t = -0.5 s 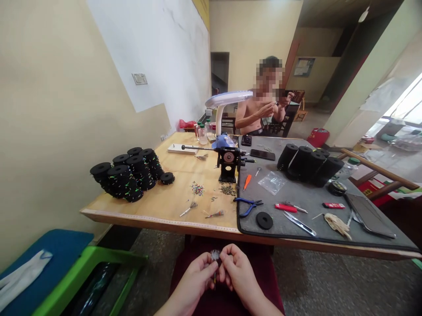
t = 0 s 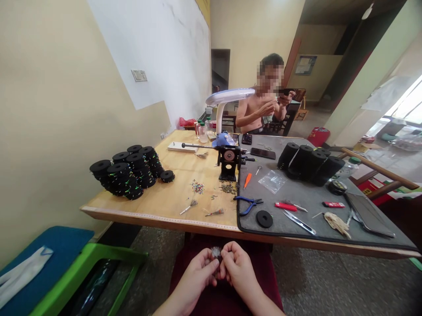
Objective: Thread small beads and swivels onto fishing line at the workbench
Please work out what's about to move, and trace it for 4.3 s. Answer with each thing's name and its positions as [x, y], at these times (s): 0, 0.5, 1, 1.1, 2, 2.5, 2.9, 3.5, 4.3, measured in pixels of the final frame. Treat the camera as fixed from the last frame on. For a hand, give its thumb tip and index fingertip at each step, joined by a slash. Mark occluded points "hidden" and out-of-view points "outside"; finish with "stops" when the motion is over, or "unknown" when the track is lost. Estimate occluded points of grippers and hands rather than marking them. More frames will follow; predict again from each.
bundle of gray beads on wires: [216, 253] [211, 256] [213, 259] [213, 259] [207, 250] stops
left hand: [223, 259]/[220, 261] [224, 258]/[221, 263] [225, 261]/[218, 268] [225, 261]/[218, 268] [216, 251]/[211, 257] [211, 252]/[210, 255] stops
right hand: [220, 247]/[223, 255] [220, 248]/[222, 255] [217, 255]/[219, 262] [217, 255]/[219, 263] [219, 252]/[224, 260] [216, 255]/[221, 263] [216, 256]/[220, 264] [217, 257]/[220, 264] [219, 254]/[222, 261]

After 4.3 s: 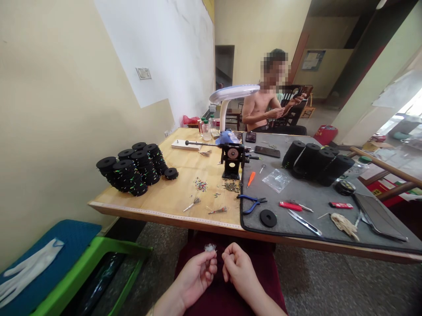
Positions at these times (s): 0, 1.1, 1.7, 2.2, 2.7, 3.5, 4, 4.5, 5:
bundle of gray beads on wires: [210, 249] [211, 249] [213, 251] [211, 251] [206, 253] [206, 245] [197, 233] [177, 198] [174, 210]
left hand: [214, 252]/[214, 255] [215, 252]/[214, 256] [223, 254]/[220, 261] [225, 253]/[217, 261] [221, 255]/[214, 262] [220, 248]/[214, 254] [210, 234]/[205, 241] [177, 203]/[177, 195] [217, 235]/[216, 242]
right hand: [222, 252]/[225, 260] [221, 251]/[225, 259] [219, 249]/[222, 258] [220, 247]/[224, 256] [220, 259]/[221, 263] [231, 249]/[227, 253] [217, 243]/[222, 250] [218, 232]/[223, 241] [216, 240]/[219, 249]

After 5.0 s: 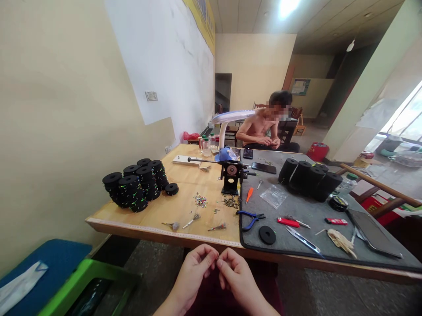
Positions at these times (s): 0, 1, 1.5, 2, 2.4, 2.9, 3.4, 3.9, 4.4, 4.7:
fishing line with small beads: hidden [224, 251] [229, 250] [232, 254] [239, 258] [242, 260] [244, 262] [244, 262] [249, 259] [248, 259]
left hand: [218, 251]/[217, 259] [214, 231]/[207, 238] [214, 231]/[209, 238] [215, 241]/[211, 247] [222, 248]/[220, 244] [240, 258]/[239, 258] [244, 258]/[241, 265] [244, 258]/[239, 266] stops
right hand: [217, 257]/[220, 267] [234, 249]/[229, 258] [238, 255]/[241, 261] [241, 247]/[245, 260] [238, 246]/[241, 260] [248, 258]/[243, 254] [249, 261]/[246, 265] [254, 259]/[252, 265] [257, 256]/[258, 260] [255, 254]/[258, 258]

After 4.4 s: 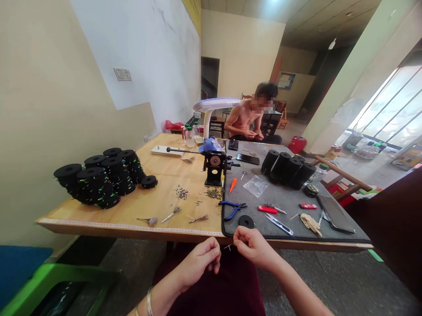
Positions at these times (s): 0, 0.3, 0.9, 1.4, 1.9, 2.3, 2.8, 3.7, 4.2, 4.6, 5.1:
black foam spool: [246, 222] [246, 222] [246, 222] [246, 222] [246, 222] [246, 222] [246, 222] [246, 222] [246, 222] [246, 224] [227, 248]
fishing line with small beads: [228, 247] [228, 247] [228, 248] [228, 246] [227, 248] [228, 248] [226, 248] [229, 247] [221, 250] [221, 264] hidden
left hand: [224, 246]/[218, 257] [223, 248]/[218, 258] [227, 247]/[221, 254] [226, 247]/[220, 256] [228, 248]/[223, 253] [228, 248]/[222, 253] [229, 246]/[222, 253] [228, 246]/[223, 253] [222, 248]/[216, 257] [212, 269]/[213, 274] [220, 262]/[223, 242]
right hand: [237, 243]/[238, 246] [235, 242]/[237, 245] [235, 244]/[236, 247] [236, 241]/[238, 246] [232, 248]/[229, 251] [234, 248]/[233, 253] [230, 249]/[228, 251] [233, 247]/[231, 251] [247, 233]/[242, 225] [247, 226]/[251, 220] [231, 244]/[229, 239]

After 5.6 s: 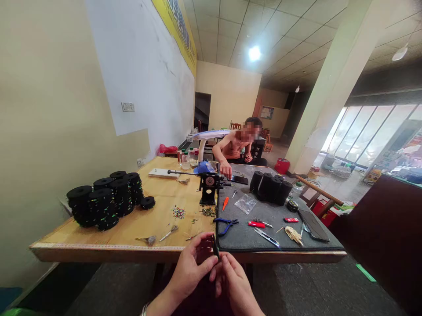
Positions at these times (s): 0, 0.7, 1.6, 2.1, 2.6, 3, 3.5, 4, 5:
black foam spool: [216, 247] [219, 259] [211, 262] [210, 262] [210, 264] [210, 270] [209, 273] [206, 272] [204, 275]
left hand: [215, 257]/[214, 234] [215, 274]/[218, 246] [212, 264]/[209, 254] [208, 265]/[208, 254] [212, 266]/[208, 262] [210, 259]/[206, 267] [207, 262]/[207, 270] [220, 275]/[215, 275] [213, 270]/[212, 276]
right hand: [222, 256]/[214, 262] [221, 253]/[224, 261] [215, 268]/[215, 263] [212, 268]/[209, 266] [214, 272]/[212, 271] [213, 279]/[210, 276] [211, 282]/[209, 278] [214, 283]/[211, 282] [218, 266]/[216, 275]

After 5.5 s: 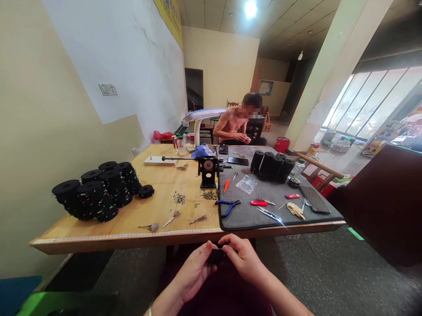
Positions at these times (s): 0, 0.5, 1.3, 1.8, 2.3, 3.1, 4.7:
left hand: [212, 242]/[218, 252] [210, 239]/[216, 250] [216, 248]/[219, 253] [216, 250]/[216, 250] [220, 255]/[219, 254] [220, 261]/[220, 248] [211, 256]/[209, 251]
right hand: [224, 246]/[219, 247] [223, 250]/[218, 250] [222, 258]/[215, 257] [227, 258]/[218, 256] [226, 256]/[222, 257] [226, 251]/[221, 254] [230, 234]/[230, 241]

